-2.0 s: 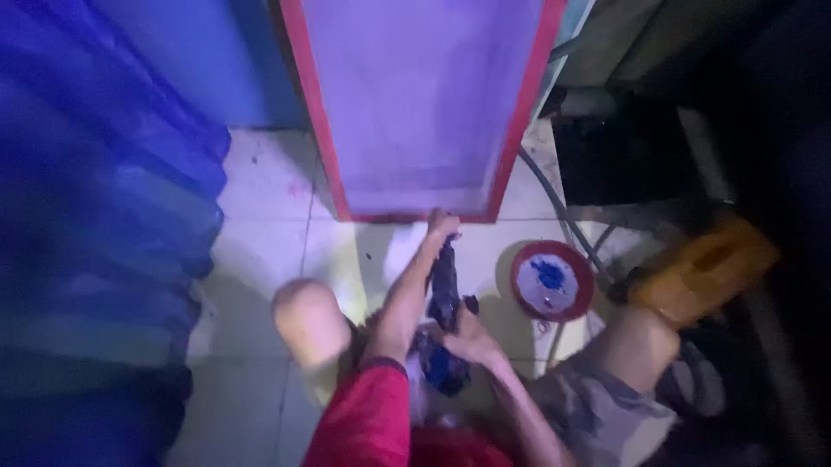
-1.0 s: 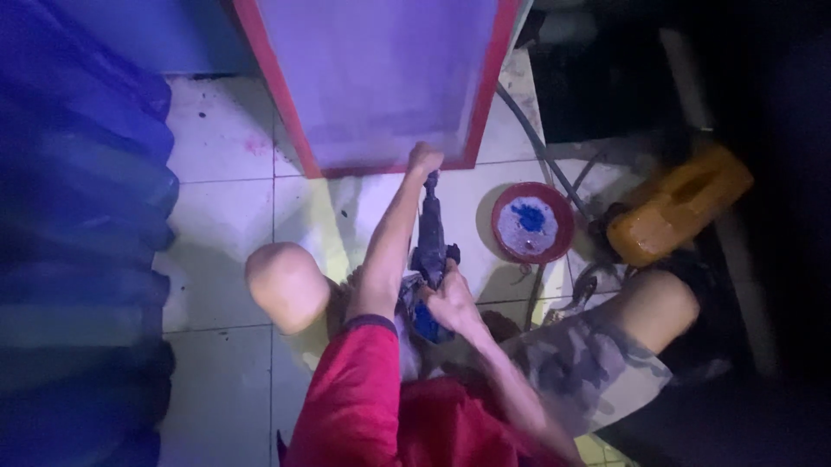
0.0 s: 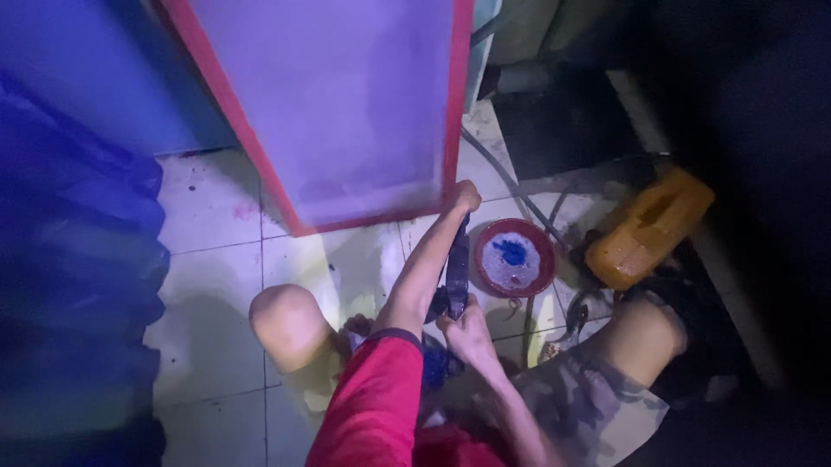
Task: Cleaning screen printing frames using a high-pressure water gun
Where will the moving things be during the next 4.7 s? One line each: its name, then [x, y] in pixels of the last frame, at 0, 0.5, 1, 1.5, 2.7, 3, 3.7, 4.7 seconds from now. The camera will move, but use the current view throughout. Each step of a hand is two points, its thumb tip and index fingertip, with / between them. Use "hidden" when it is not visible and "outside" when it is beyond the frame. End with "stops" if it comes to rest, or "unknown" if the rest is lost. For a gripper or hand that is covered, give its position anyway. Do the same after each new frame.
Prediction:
black pressure washer gun: [457, 274] [453, 276] [447, 279] [464, 288] [473, 307] [477, 297] [467, 285] [458, 263]
left hand: [470, 197]/[468, 198] [462, 193]/[444, 175] [435, 177]/[441, 178] [448, 205]/[442, 194] [449, 219]/[443, 204] [449, 201]/[443, 178] [442, 170]/[435, 146] [439, 123]/[422, 99]
right hand: [443, 318]/[450, 307] [441, 326]/[448, 314] [431, 337]/[432, 324] [451, 349]/[449, 354] [467, 379]/[463, 368] [466, 379]/[458, 360] [454, 373]/[448, 355] [436, 365]/[428, 340]

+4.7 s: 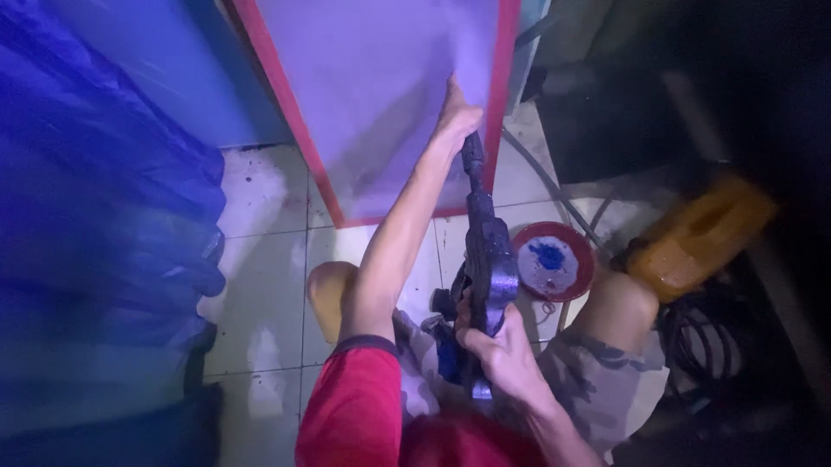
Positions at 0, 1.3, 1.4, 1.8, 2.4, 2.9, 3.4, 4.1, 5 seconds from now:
black pressure washer gun: [490, 250] [488, 239] [489, 237] [487, 254] [495, 285] [507, 273] [496, 262] [499, 263] [490, 256]
left hand: [474, 116]/[459, 94] [492, 89]/[459, 54] [489, 91]/[459, 53] [482, 132]/[465, 102] [502, 214]/[491, 189] [517, 208]/[510, 203] [520, 203]/[515, 202] [523, 206]/[516, 196] [510, 203]/[507, 199]
right hand: [467, 339]/[460, 315] [460, 324]/[456, 298] [462, 323]/[455, 300] [464, 331]/[461, 315] [465, 342]/[461, 329] [479, 315]/[472, 302] [468, 297]/[460, 294] [475, 290]/[468, 290] [460, 282]/[464, 275]

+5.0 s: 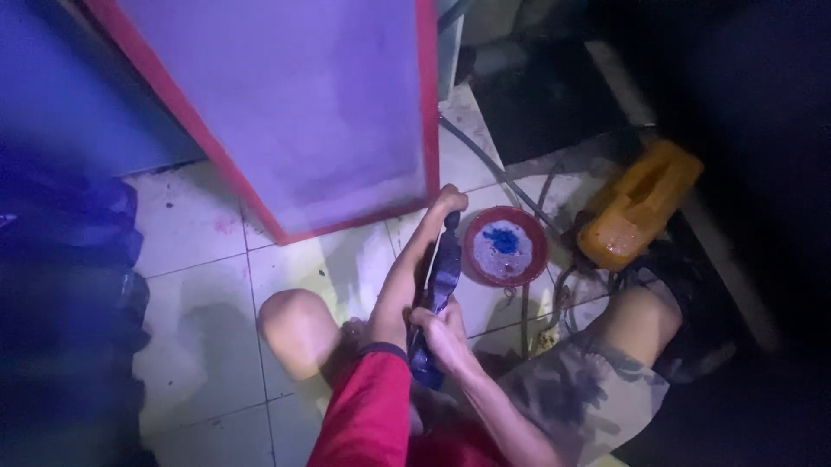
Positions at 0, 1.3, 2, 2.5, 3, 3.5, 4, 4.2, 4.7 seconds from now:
black pressure washer gun: [444, 272] [434, 277] [409, 283] [391, 289] [366, 306] [341, 328] [318, 341] [308, 345] [304, 351]
left hand: [461, 209]/[457, 204] [457, 212]/[454, 212] [424, 227]/[424, 217] [408, 226]/[406, 209] [384, 237]/[377, 217] [352, 258]/[347, 243] [317, 273]/[313, 260] [312, 270]/[308, 265] [300, 289]/[295, 278]
right hand: [411, 319]/[415, 307] [404, 321]/[410, 315] [380, 337]/[377, 336] [357, 348]/[358, 345] [338, 386]/[346, 358] [321, 399]/[319, 389] [305, 419]/[309, 390] [293, 422]/[294, 405] [302, 425]/[306, 419]

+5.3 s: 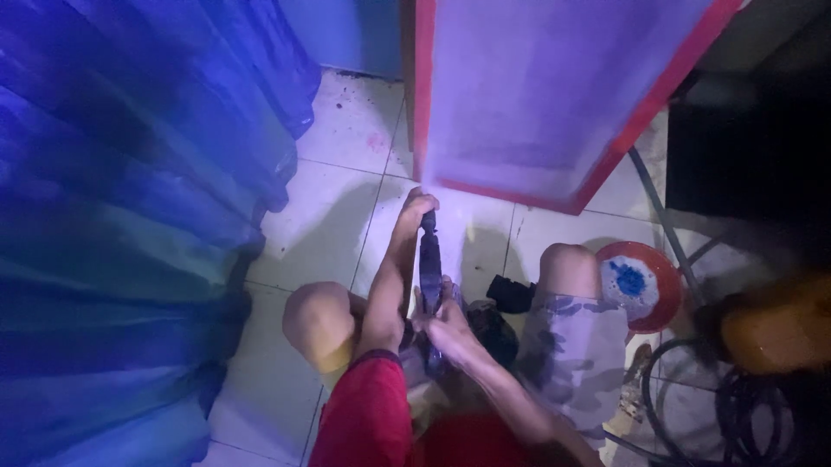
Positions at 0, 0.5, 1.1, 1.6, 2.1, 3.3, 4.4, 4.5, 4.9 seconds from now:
black pressure washer gun: [430, 270] [445, 259] [443, 256] [459, 250] [487, 249] [552, 251] [472, 247] [468, 247] [453, 249]
left hand: [439, 210]/[435, 201] [460, 196]/[454, 190] [455, 185]/[449, 180] [471, 179]/[465, 165] [504, 177]/[504, 171] [574, 164]/[579, 155] [485, 163]/[482, 144] [479, 167]/[477, 148] [451, 167]/[450, 153]
right hand: [420, 329]/[418, 305] [425, 322]/[429, 299] [426, 314]/[430, 287] [432, 300]/[436, 300] [465, 307]/[474, 284] [511, 300]/[511, 306] [456, 312]/[458, 306] [449, 314]/[449, 309] [443, 315]/[442, 287]

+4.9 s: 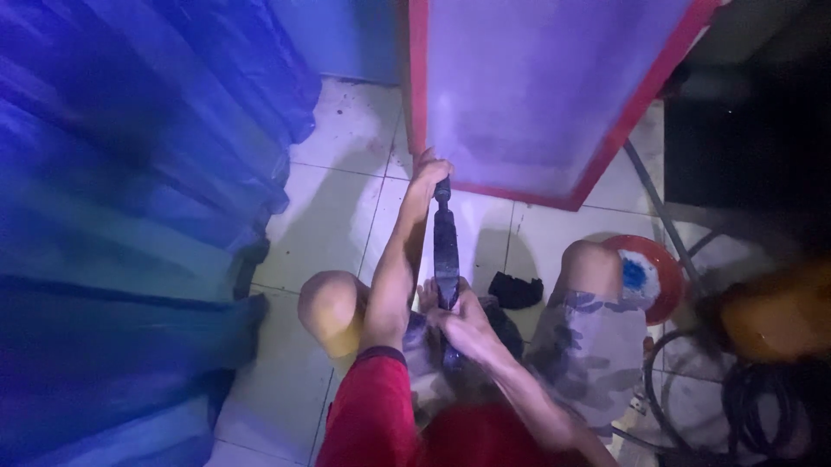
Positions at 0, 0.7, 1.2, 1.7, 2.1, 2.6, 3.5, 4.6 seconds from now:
black pressure washer gun: [445, 253] [444, 251] [465, 244] [508, 240] [544, 239] [564, 251] [565, 250] [458, 240]
left hand: [441, 171]/[440, 156] [443, 165]/[442, 161] [474, 162]/[467, 140] [515, 148]/[514, 132] [563, 155]/[560, 126] [577, 155]/[594, 148] [605, 155]/[605, 129] [455, 138]/[454, 117]
right hand: [436, 320]/[434, 292] [433, 318]/[435, 292] [445, 311]/[445, 303] [486, 301]/[486, 294] [512, 300]/[513, 301] [524, 310]/[526, 310] [537, 308]/[544, 299] [448, 316]/[447, 325]

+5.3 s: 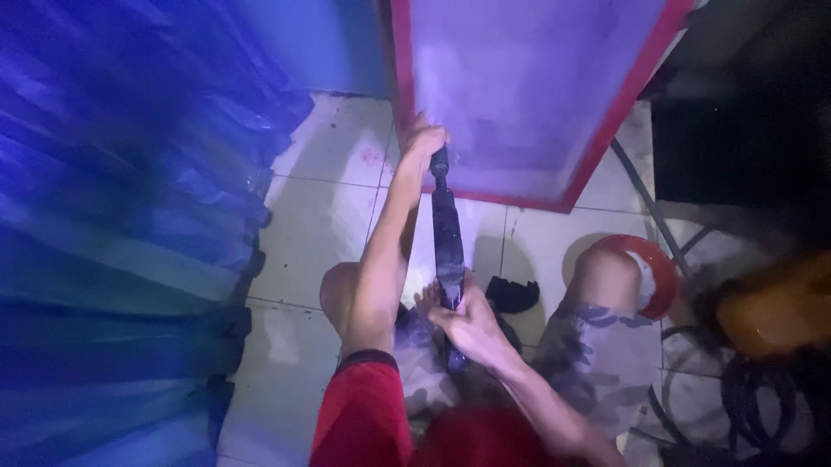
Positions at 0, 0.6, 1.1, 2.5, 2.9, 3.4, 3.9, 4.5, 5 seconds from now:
black pressure washer gun: [448, 240] [490, 229] [547, 231] [473, 249] [456, 249] [467, 247] [471, 248] [501, 248] [574, 253]
left hand: [440, 133]/[436, 127] [497, 121]/[496, 95] [575, 111]/[585, 86] [474, 118]/[476, 95] [448, 116]/[437, 86] [452, 114]/[439, 77] [453, 110]/[439, 67] [487, 90]/[485, 47] [588, 84]/[603, 42]
right hand: [435, 314]/[436, 308] [474, 312]/[473, 306] [514, 297]/[520, 287] [460, 329]/[455, 294] [447, 334]/[436, 317] [458, 337]/[442, 317] [468, 351]/[451, 307] [487, 352]/[483, 317] [534, 346]/[532, 316]

